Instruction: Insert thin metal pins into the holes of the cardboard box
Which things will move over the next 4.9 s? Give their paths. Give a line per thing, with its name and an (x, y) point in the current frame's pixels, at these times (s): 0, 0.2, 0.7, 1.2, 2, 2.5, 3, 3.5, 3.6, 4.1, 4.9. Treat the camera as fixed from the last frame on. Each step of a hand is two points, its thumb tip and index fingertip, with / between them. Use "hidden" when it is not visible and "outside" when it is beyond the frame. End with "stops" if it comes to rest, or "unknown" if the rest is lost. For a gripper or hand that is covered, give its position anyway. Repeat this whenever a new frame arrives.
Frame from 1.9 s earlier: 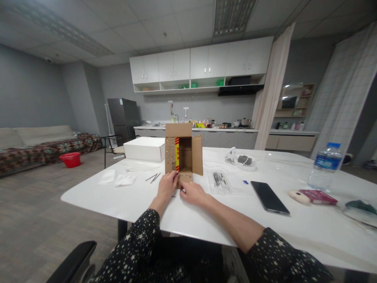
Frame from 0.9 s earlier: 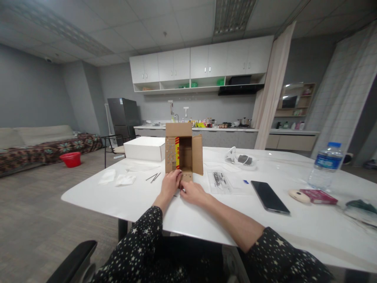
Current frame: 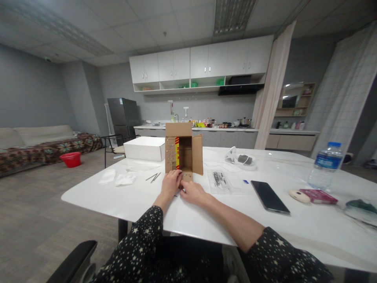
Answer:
left hand: (181, 175)/(182, 174) (181, 176)/(182, 175) (181, 175)/(182, 174) (181, 175)/(182, 174) (180, 180)/(184, 177) (178, 178)/(180, 176) (178, 179)/(178, 180) stops

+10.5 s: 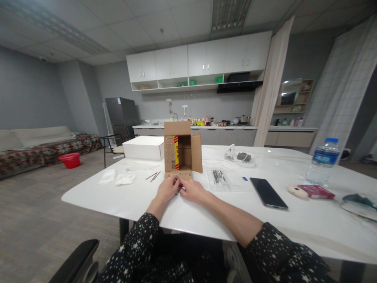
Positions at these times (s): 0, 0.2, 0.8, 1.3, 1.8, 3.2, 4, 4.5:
left hand: (178, 181)/(180, 183) (178, 180)/(180, 183) (178, 181)/(180, 183) (178, 181)/(180, 183) (179, 180)/(180, 183) (176, 179)/(178, 179) (172, 179)/(176, 175) (171, 178)/(174, 176)

